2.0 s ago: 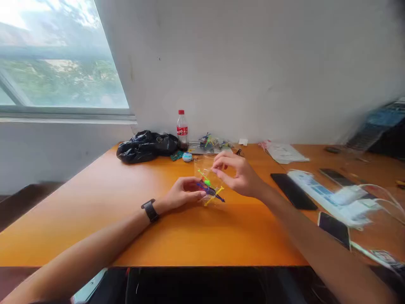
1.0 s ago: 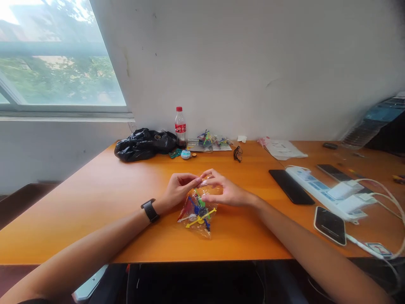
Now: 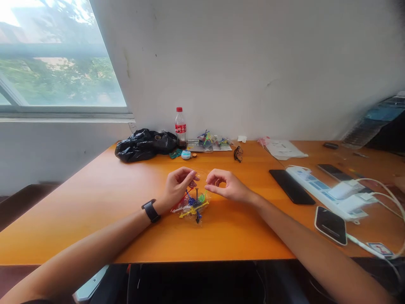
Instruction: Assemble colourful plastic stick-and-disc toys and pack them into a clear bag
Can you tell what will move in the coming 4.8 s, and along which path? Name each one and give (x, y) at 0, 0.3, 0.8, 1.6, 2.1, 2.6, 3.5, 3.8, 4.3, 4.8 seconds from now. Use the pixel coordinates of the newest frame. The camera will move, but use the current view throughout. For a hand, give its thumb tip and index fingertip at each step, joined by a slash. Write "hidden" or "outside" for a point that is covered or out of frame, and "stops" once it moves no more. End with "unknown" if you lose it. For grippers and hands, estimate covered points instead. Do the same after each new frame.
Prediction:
clear plastic bag: (193, 203) (194, 200) (199, 196) (200, 201) (205, 199) (202, 198) (200, 205) (203, 202) (199, 204) (201, 200)
green stick-and-disc toy: (202, 198) (203, 194) (206, 191) (205, 196) (210, 194) (207, 192) (206, 198) stops
yellow stick-and-disc toy: (194, 210) (195, 207) (202, 206) (203, 212) (209, 209) (207, 205) (204, 212) (207, 211) (203, 213) (203, 210)
red stick-and-disc toy: (183, 203) (183, 201) (189, 202) (188, 209) (194, 207) (192, 205) (190, 209) (193, 206) hidden hidden
blue stick-and-disc toy: (192, 202) (193, 199) (198, 198) (198, 203) (204, 201) (202, 199) (199, 205) stops
left hand: (198, 173)/(197, 176) (197, 171)/(194, 174) (198, 173)/(195, 168) (198, 174)/(196, 176) (198, 175)/(196, 174) (197, 177)/(197, 177) (203, 184)/(202, 183) (201, 179)/(199, 186) (202, 179)/(198, 185) (200, 176)/(196, 184)
right hand: (205, 187)/(208, 187) (207, 182)/(209, 182) (211, 174)/(210, 171) (212, 177)/(211, 174) (210, 175)/(209, 175) (212, 176)/(206, 177) (205, 182)/(203, 183) (206, 179)/(207, 184) (207, 180)/(206, 184) (208, 178)/(202, 179)

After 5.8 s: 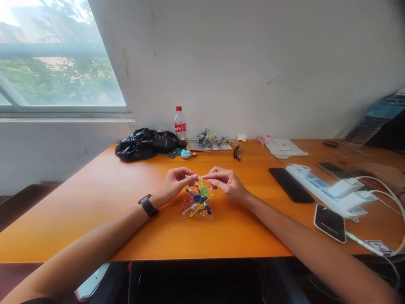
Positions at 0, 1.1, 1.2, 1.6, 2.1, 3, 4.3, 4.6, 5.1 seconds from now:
clear plastic bag: (198, 199) (202, 194) (202, 194) (201, 190) (200, 191) (201, 140) stops
yellow stick-and-disc toy: (201, 206) (205, 201) (205, 201) (204, 198) (202, 199) hidden hidden hidden hidden
left hand: (198, 177)/(195, 178) (197, 174)/(193, 181) (197, 175)/(194, 180) (195, 174)/(193, 174) (195, 172)/(189, 175) (188, 166)/(187, 172) (196, 184)/(197, 184) (202, 196)/(203, 177) (204, 199)/(204, 172)
right hand: (209, 180)/(203, 179) (211, 174)/(212, 179) (211, 173)/(212, 177) (211, 177)/(206, 172) (206, 184)/(199, 175) (215, 167)/(212, 165) (224, 200)/(201, 190) (211, 191)/(210, 174) (201, 199)/(201, 172)

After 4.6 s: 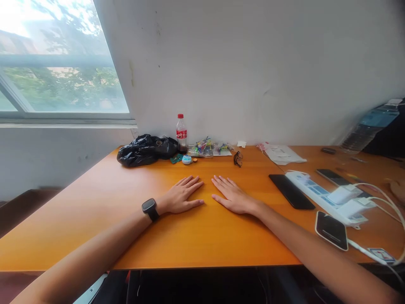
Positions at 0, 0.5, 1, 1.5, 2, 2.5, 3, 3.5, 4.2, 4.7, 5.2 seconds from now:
clear plastic bag: (202, 148) (202, 148) (202, 148) (202, 148) (202, 148) (202, 148) (202, 148) (202, 148) (201, 149) (202, 169) (198, 174)
red stick-and-disc toy: hidden hidden hidden hidden hidden hidden hidden hidden hidden (205, 176) (196, 180)
right hand: (211, 197)/(210, 180) (202, 205)/(201, 178) (209, 204)/(203, 178) stops

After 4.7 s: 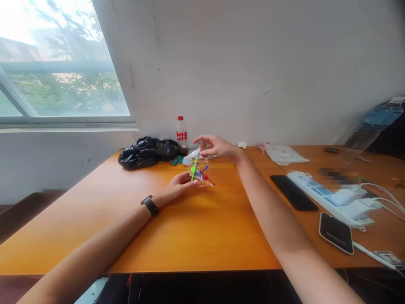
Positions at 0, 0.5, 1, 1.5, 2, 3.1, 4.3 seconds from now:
clear plastic bag: (199, 171) (197, 176) (197, 180) (187, 171) (171, 163) (172, 164) hidden
green stick-and-disc toy: (194, 170) (196, 172) (200, 186) (204, 191) (217, 189) stops
red stick-and-disc toy: (206, 177) (196, 181) (188, 185) (190, 183) (184, 207) stops
blue stick-and-disc toy: hidden (192, 178) (194, 184) (198, 187) (203, 190) stops
black stick-and-disc toy: hidden hidden (193, 178) (200, 186) (211, 190) stops
left hand: (199, 182)/(202, 174) (191, 172)/(194, 175) (189, 168)/(182, 178) (173, 155)/(176, 161) (165, 153)/(166, 153) (164, 155)/(161, 151) (195, 187)/(195, 187)
right hand: (201, 154)/(195, 145) (207, 173)/(201, 168) (209, 171)/(211, 172) (198, 170)/(197, 171) (204, 161)/(205, 162) (185, 166)/(183, 165) (200, 192)/(197, 187)

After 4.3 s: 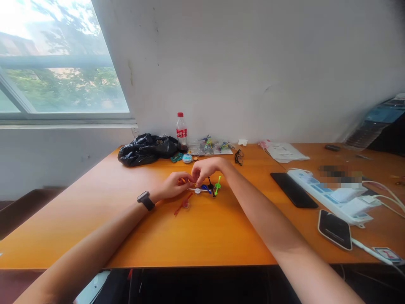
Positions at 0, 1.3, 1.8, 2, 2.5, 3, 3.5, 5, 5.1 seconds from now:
red stick-and-disc toy: (185, 204) (185, 204) (185, 204) (185, 204) (185, 204) (185, 204) (185, 204) (185, 172) (187, 173)
white stick-and-disc toy: (197, 191) (197, 191) (185, 169) (189, 171) (189, 178) (189, 186) (194, 182) stops
left hand: (195, 184)/(195, 184) (181, 185)/(181, 180) (182, 166)/(180, 168) (187, 172)/(184, 168) (181, 182)/(184, 179) (181, 187)/(180, 179) (179, 178)/(179, 177) (186, 169)/(182, 170) (187, 170)/(182, 171)
right hand: (200, 189)/(197, 184) (195, 191)/(196, 183) (187, 176)/(188, 175) (186, 168)/(188, 167) (186, 181)/(188, 177) (186, 189)/(188, 180) (185, 188)/(182, 183) (180, 168)/(183, 166) (181, 168)/(184, 167)

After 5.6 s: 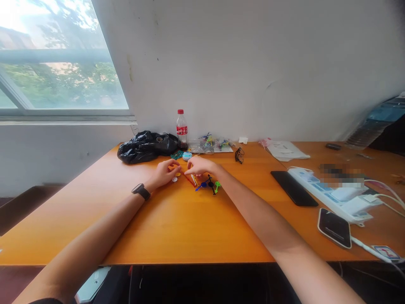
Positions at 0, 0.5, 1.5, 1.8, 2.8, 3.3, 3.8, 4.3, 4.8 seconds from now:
blue stick-and-disc toy: (204, 185) (204, 185) (204, 185) (204, 185) (202, 182) (204, 167) (189, 165) (197, 172) (195, 177)
left hand: (184, 168)/(181, 168) (186, 176)/(188, 163) (180, 174)/(176, 173) (179, 169)/(176, 171) (184, 169)/(181, 175) (195, 181)/(190, 184) (188, 168)/(187, 163) (187, 172)/(185, 171) (188, 172)/(185, 173)
right hand: (185, 179)/(190, 175) (192, 182)/(191, 180) (187, 175)/(179, 172) (187, 174)/(182, 170) (206, 188)/(203, 181) (203, 171)/(204, 169) (188, 166)/(187, 164) (194, 176)/(196, 172) (200, 186)/(200, 181)

